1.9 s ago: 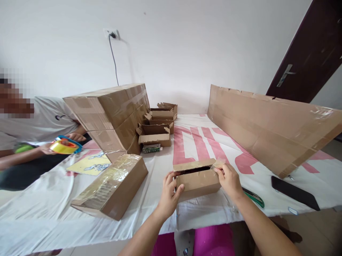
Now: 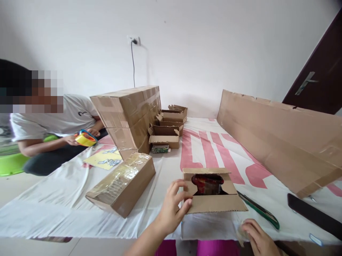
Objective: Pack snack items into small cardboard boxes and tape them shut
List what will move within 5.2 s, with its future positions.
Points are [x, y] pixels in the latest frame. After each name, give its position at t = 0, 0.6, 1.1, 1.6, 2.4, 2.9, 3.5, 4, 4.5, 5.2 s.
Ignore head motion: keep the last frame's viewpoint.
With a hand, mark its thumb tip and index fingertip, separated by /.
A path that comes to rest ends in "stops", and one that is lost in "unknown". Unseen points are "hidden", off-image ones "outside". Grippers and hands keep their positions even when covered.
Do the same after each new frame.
left hand: [189, 199]/[193, 197] [196, 199]/[193, 183] [196, 199]/[193, 182] [197, 200]/[194, 182] [195, 197]/[193, 181] [194, 197]/[193, 181] [194, 197]/[192, 181] [195, 197]/[194, 182] [195, 196]/[193, 180] [195, 188]/[193, 178]
right hand: [251, 232]/[241, 230] [252, 190]/[246, 185] [193, 172]/[191, 176] [203, 174]/[199, 180] [224, 179]/[225, 176] [215, 177]/[214, 181] [227, 174]/[227, 173] [247, 224]/[244, 231] [245, 226]/[238, 229] [246, 232]/[236, 228]

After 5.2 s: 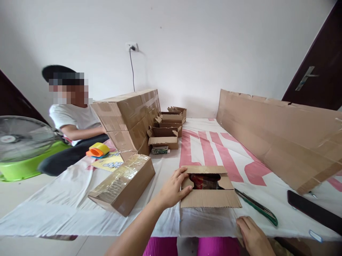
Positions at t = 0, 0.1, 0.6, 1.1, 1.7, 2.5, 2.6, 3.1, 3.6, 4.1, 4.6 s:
small cardboard box: [207, 188] [208, 188] [208, 190] [207, 186] [205, 185] [203, 186] [203, 186] [179, 163] [181, 164] [181, 164] [173, 159]
red snack packet: [205, 183] [205, 183] [205, 183] [205, 183] [205, 183] [199, 184] [198, 184] [227, 147] [204, 206] [210, 131] [217, 176]
left hand: [191, 186]/[190, 177] [191, 187]/[190, 177] [191, 190]/[190, 180] [190, 172]/[188, 164] [198, 188]/[193, 179] [178, 184]/[171, 176] [178, 186]/[174, 184] [157, 165]/[154, 168] [200, 221]/[197, 202] [205, 132]/[200, 125] [183, 168]/[187, 159]
right hand: [244, 230]/[234, 225] [246, 233]/[234, 226] [245, 242]/[236, 231] [254, 213]/[247, 216] [213, 193]/[210, 186] [212, 189]/[209, 181] [211, 190]/[210, 187] [240, 163]/[238, 162] [218, 204]/[223, 190] [221, 126]/[220, 128] [226, 174]/[223, 174]

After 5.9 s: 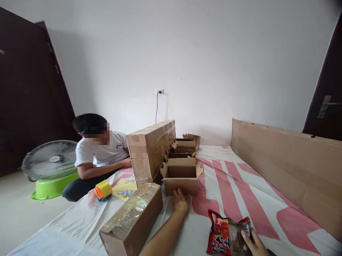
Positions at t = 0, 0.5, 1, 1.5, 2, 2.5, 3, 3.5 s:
small cardboard box: [181, 178] [183, 170] stops
red snack packet: [229, 236] [228, 236] [227, 241] [172, 184] [176, 185] stops
left hand: [185, 194]/[180, 189] [186, 194]/[184, 186] [222, 242]/[224, 226] [186, 195]/[188, 182] outside outside outside outside
right hand: [242, 229]/[241, 227] [243, 228]/[240, 228] [244, 231]/[238, 228] [245, 234]/[238, 230] outside/[230, 255] outside outside outside

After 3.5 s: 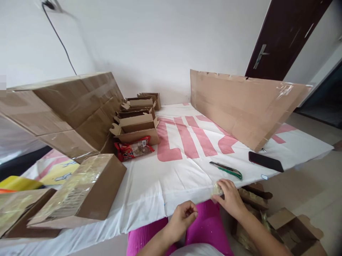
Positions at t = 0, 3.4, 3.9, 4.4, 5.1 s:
small taped cardboard box: [83, 191] [83, 191] [83, 191] [165, 181] [181, 176]
small taped cardboard box: [21, 212] [21, 212] [73, 202] [83, 196] [83, 196]
green utility knife: [227, 170] [227, 170] [227, 170] [227, 170] [220, 173]
left hand: [198, 212]/[195, 215] [35, 168]/[13, 169] [29, 206]/[7, 208] [143, 200]/[140, 188] [162, 195]/[160, 185]

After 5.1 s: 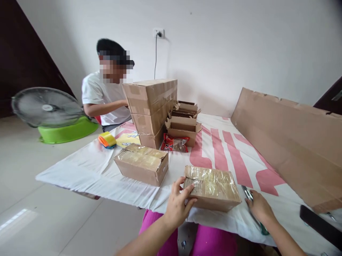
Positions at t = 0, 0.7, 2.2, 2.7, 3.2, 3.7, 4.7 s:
green utility knife: [254, 208] [230, 178] [234, 183] [237, 184] [269, 188] [255, 210] [265, 219]
left hand: [192, 196]/[194, 186] [192, 197]/[194, 186] [193, 196]/[194, 187] [193, 197]/[193, 190] [192, 195]/[194, 188] [192, 177]/[192, 174] [200, 185]/[201, 184]
right hand: [249, 195]/[249, 191] [205, 179]/[198, 180] [204, 185]/[201, 182] [212, 183]/[207, 182] [249, 184]/[242, 185] [248, 200]/[246, 199] [206, 197]/[205, 189]

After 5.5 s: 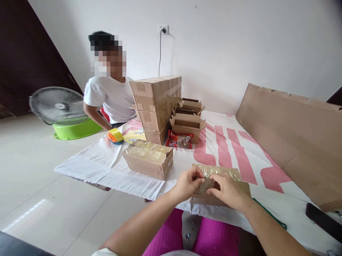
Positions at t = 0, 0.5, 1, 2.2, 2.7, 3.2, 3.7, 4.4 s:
left hand: [204, 180]/[201, 178] [199, 205]/[203, 205] [185, 193]/[185, 190] [193, 171]/[199, 169] [191, 169]/[193, 169] [192, 171]/[195, 172] [194, 171]/[195, 172] [205, 181]/[206, 167]
right hand: [207, 187]/[209, 185] [215, 210]/[211, 205] [212, 199]/[216, 197] [212, 201]/[215, 195] [200, 168]/[197, 171] [211, 175]/[208, 180] [247, 168]/[248, 169] [261, 193]/[264, 188]

